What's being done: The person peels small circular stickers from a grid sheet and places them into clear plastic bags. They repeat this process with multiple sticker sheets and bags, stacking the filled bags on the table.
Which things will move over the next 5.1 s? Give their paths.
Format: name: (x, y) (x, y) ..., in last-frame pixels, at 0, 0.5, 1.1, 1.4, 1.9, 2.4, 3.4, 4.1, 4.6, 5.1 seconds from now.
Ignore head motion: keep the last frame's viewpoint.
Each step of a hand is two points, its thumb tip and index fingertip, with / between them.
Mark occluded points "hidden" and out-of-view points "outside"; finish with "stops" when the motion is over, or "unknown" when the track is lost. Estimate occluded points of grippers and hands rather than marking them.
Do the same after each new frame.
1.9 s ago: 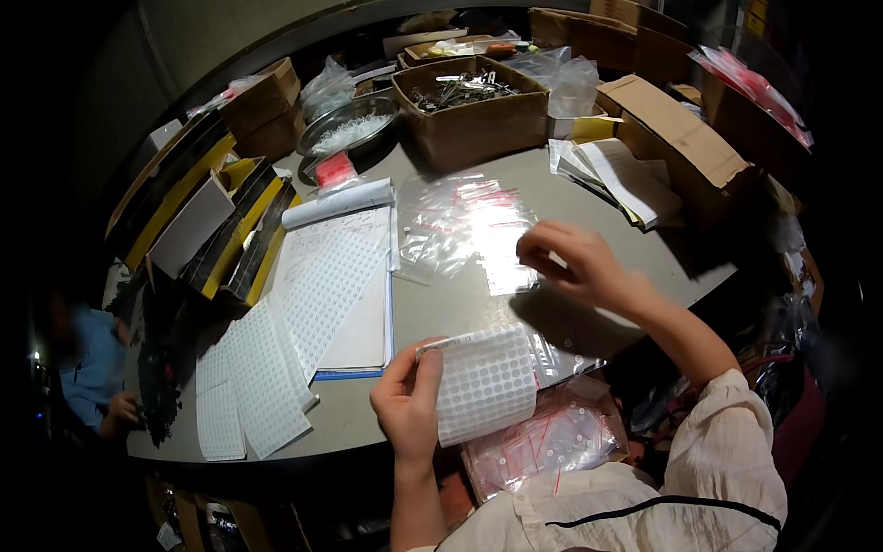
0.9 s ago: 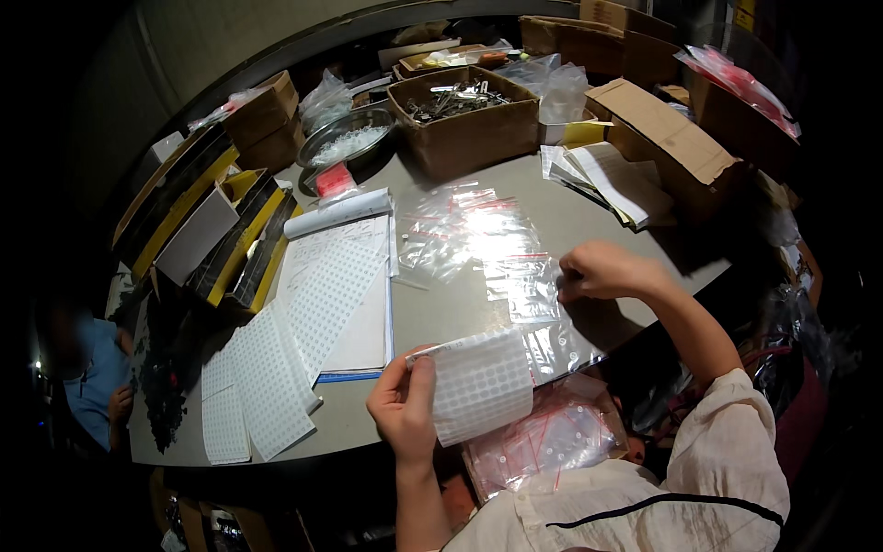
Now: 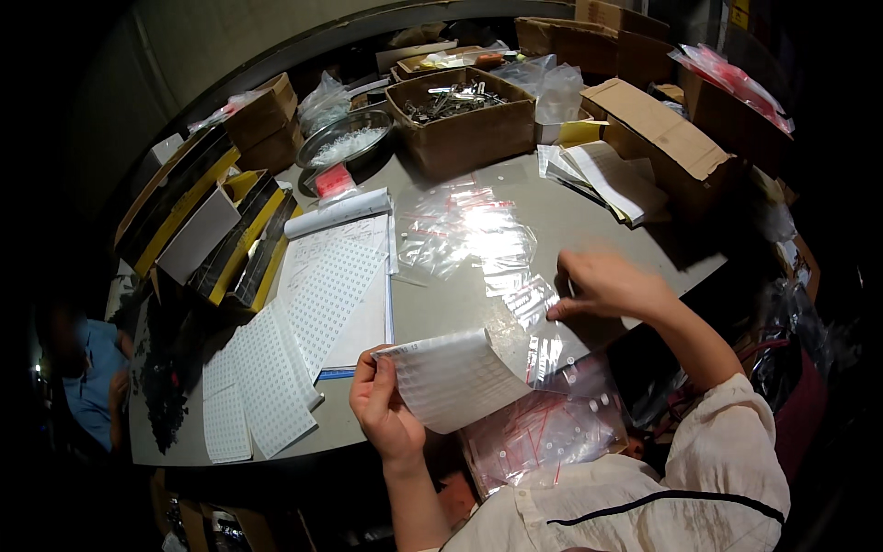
white sheet of round stickers: (455, 379) (445, 383) (445, 456) (465, 456) (463, 452) (510, 436) (473, 384) (460, 386) stops
bunch of clear zip bags: (552, 345) (575, 392) (574, 410) (541, 442) (557, 445) hidden hidden hidden hidden hidden
small clear zip bag: hidden (510, 273) (510, 273) (510, 273) (510, 273) (510, 273) (502, 268) (497, 323) (503, 328) (503, 328)
left hand: (379, 357)/(388, 351) (368, 372)/(369, 364) (345, 446)/(355, 441) (351, 445)/(362, 440) (400, 438)/(403, 424) (470, 415)/(460, 420) (427, 340)/(429, 353) (400, 354)/(404, 360) (401, 351)/(406, 359) (388, 352)/(395, 359)
right hand: (556, 310)/(571, 273) (583, 384)/(586, 371) (626, 410)/(616, 398) (545, 460)/(526, 434) (564, 438)/(539, 410) (533, 412)/(525, 395) (517, 267)/(525, 252) (550, 339)/(553, 322) (548, 304)/(547, 287) (527, 310)/(513, 278)

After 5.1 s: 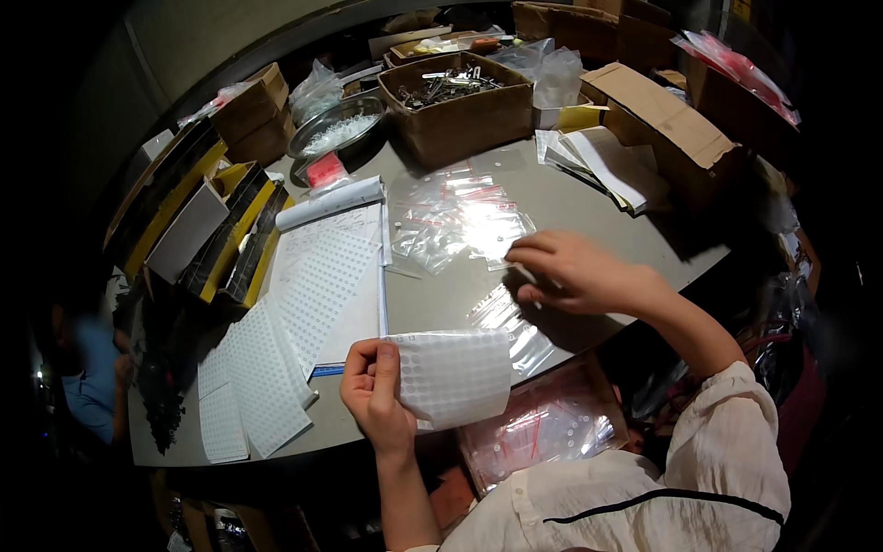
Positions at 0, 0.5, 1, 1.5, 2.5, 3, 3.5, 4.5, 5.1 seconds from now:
white sheet of round stickers: (453, 378) (452, 381) (505, 404) (474, 382) (470, 384) (465, 382) (462, 377) (475, 385) (476, 386)
small clear zip bag: hidden hidden hidden hidden hidden hidden hidden (513, 254) (522, 298)
left hand: (384, 345)/(391, 353) (382, 348)/(391, 348) (465, 366)/(455, 370) (418, 339)/(420, 346) (411, 343)/(418, 355) (404, 344)/(412, 354) (401, 343)/(408, 350) (425, 353)/(425, 355) (422, 349)/(423, 356)
right hand: (529, 300)/(514, 267) (572, 371)/(550, 364) (500, 362)/(493, 345) (504, 302)/(498, 285) (548, 324)/(554, 295) (561, 316)/(557, 295) (563, 289)/(574, 254) (479, 327)/(481, 310) (547, 301)/(545, 286)

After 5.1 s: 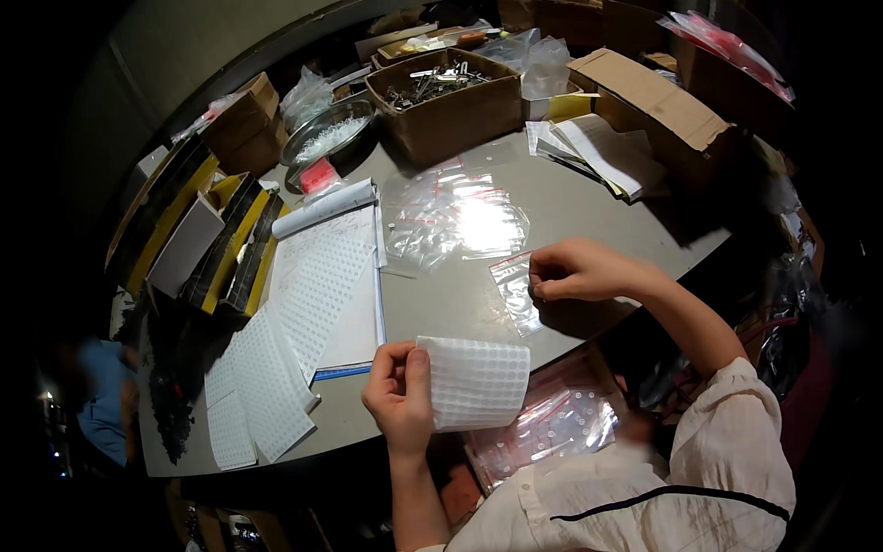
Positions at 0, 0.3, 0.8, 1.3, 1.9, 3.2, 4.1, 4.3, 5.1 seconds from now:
white sheet of round stickers: (475, 384) (465, 379) (483, 395) (488, 405) (517, 403) (466, 374) (454, 372) stops
small clear zip bag: hidden hidden (504, 231) (504, 231) (504, 231) (487, 227) (527, 320) (534, 329) (540, 335)
left hand: (418, 349)/(421, 355) (400, 353)/(402, 354) (428, 387)/(425, 376) (490, 405)/(462, 358) (489, 402)/(488, 381) (416, 344)/(418, 341) (390, 349)/(394, 352) (387, 351)/(391, 355) (385, 349)/(392, 340)
right hand: (544, 294)/(541, 279) (546, 298)/(549, 263) (517, 377)/(485, 351) (515, 388)/(495, 368) (533, 387)/(529, 366) (506, 217)/(511, 208) (532, 263)/(531, 248) (543, 296)/(538, 256) (527, 279)/(511, 259)

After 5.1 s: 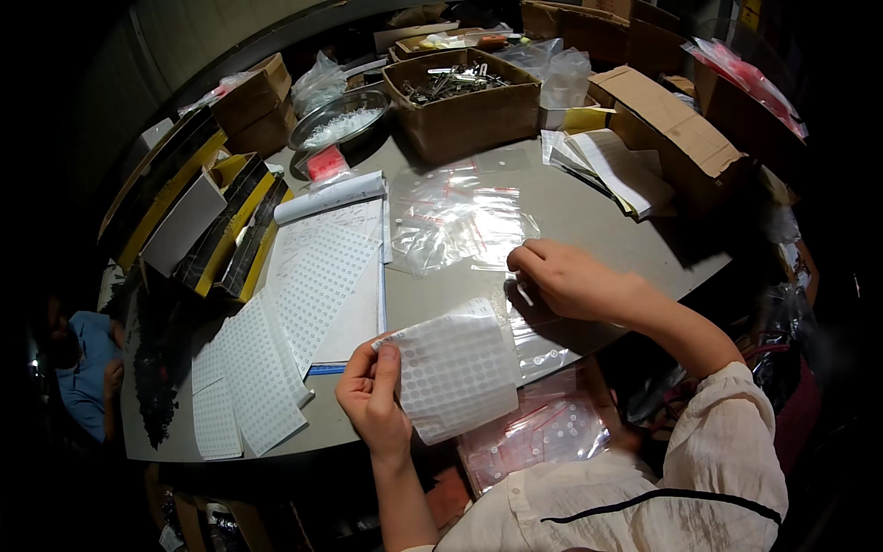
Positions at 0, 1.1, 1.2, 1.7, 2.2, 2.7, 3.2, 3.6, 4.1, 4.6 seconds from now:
white sheet of round stickers: (455, 370) (468, 391) (467, 392) (466, 397) (460, 387) (461, 379) (455, 375) stops
small clear zip bag: hidden (498, 244) (498, 244) (498, 244) (498, 244) (508, 282) (525, 300) hidden hidden hidden
left hand: (386, 349)/(394, 340) (417, 354)/(416, 351) (417, 352)/(416, 351) (415, 355)/(414, 351) (406, 349)/(405, 351) (400, 350)/(401, 352) (390, 346)/(392, 348) (381, 350)/(383, 350) stops
right hand: (533, 288)/(519, 266) (495, 345)/(488, 327) (500, 353)/(491, 333) (488, 348)/(486, 330) (506, 296)/(495, 288) (557, 323)/(554, 315) (544, 290)/(554, 265) (522, 265)/(519, 249) (526, 250)/(530, 229) (571, 372)/(579, 327)

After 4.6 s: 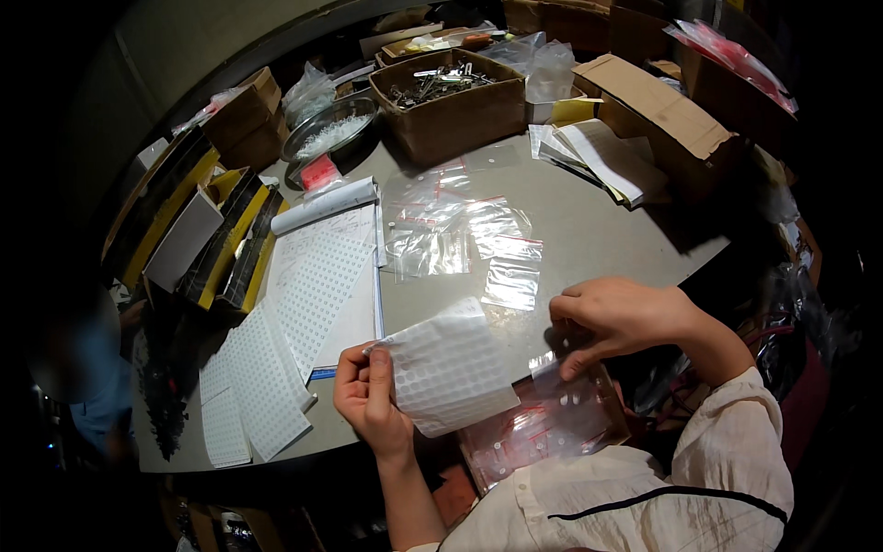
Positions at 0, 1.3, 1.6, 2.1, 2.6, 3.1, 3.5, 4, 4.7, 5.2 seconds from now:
white sheet of round stickers: (448, 368) (461, 379) (456, 371) (453, 369) (449, 370) (446, 367) (457, 372) (470, 393) (469, 379) (444, 373)
small clear zip bag: (512, 273) (512, 273) (512, 273) (515, 313) hidden hidden hidden hidden hidden hidden
small clear zip bag: (497, 229) (497, 229) (497, 229) (497, 229) (517, 275) (514, 280) hidden hidden hidden hidden
small clear zip bag: hidden hidden hidden hidden hidden hidden (498, 224) (498, 224) (497, 221) (520, 259)
left hand: (378, 350)/(381, 351) (404, 346)/(404, 350) (396, 346)/(400, 350) (389, 347)/(393, 350) (381, 350)/(385, 353) (375, 347)/(379, 351) (394, 352)/(398, 352) (418, 350)/(423, 345) (403, 346)/(413, 353) (358, 357)/(378, 359)
right hand: (568, 364)/(575, 318) (506, 337)/(499, 328) (527, 294)/(520, 284) (535, 291)/(545, 267) (544, 327)/(558, 300) (535, 277)/(535, 253) (517, 325)/(518, 298) (450, 344)/(437, 332) (518, 223)/(523, 201) (480, 306)/(466, 290)

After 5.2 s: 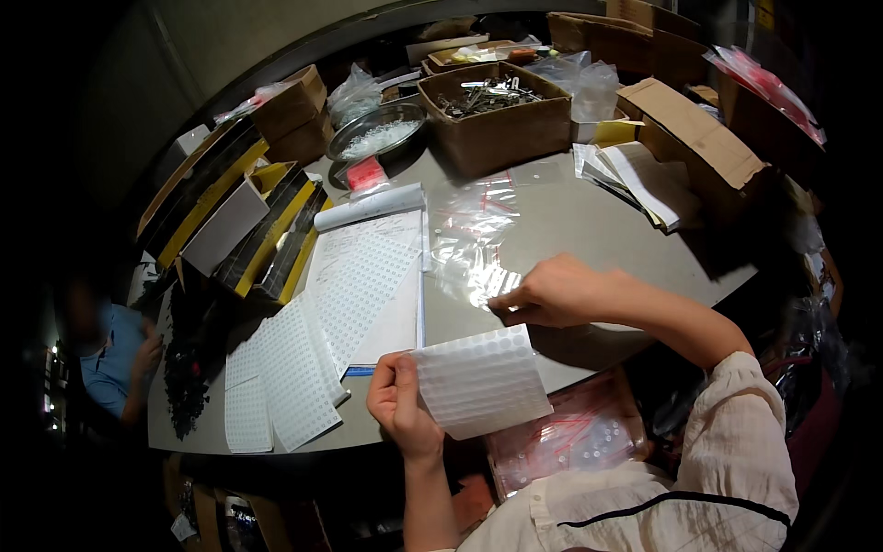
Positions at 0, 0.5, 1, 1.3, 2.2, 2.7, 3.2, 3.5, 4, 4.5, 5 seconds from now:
white sheet of round stickers: (480, 381) (471, 376) (470, 374) (473, 375) (468, 375) (458, 383) (404, 479) (465, 425) (516, 410) (515, 407) (502, 401)
small clear zip bag: (559, 277) (592, 340) (592, 340) (592, 340) (592, 340) (593, 407) hidden hidden hidden hidden hidden
small clear zip bag: (483, 283) (545, 285) (546, 314) (546, 314) (546, 314) (569, 383) hidden hidden hidden hidden hidden
bunch of clear zip bags: hidden (464, 263) (464, 263) (464, 263) (464, 263) (464, 263) (458, 247) (484, 292) (514, 300) stops
left hand: (399, 360)/(417, 364) (385, 362)/(404, 364) (380, 360)/(400, 363) (382, 362)/(401, 365) (377, 359)/(398, 363) (367, 359)/(386, 362) (353, 383)/(378, 367) (425, 354)/(439, 361) (463, 355)/(466, 360) (463, 355)/(470, 353) (437, 355)/(450, 362)
right hand: (516, 320)/(504, 304) (552, 282)/(538, 269) (551, 276)/(524, 219) (561, 277)/(530, 223) (580, 268)/(572, 228) (583, 383)/(584, 363) (427, 284)/(424, 229) (505, 340)/(466, 297) (498, 348)/(483, 330) (497, 356)/(480, 341) (560, 333)/(547, 319)

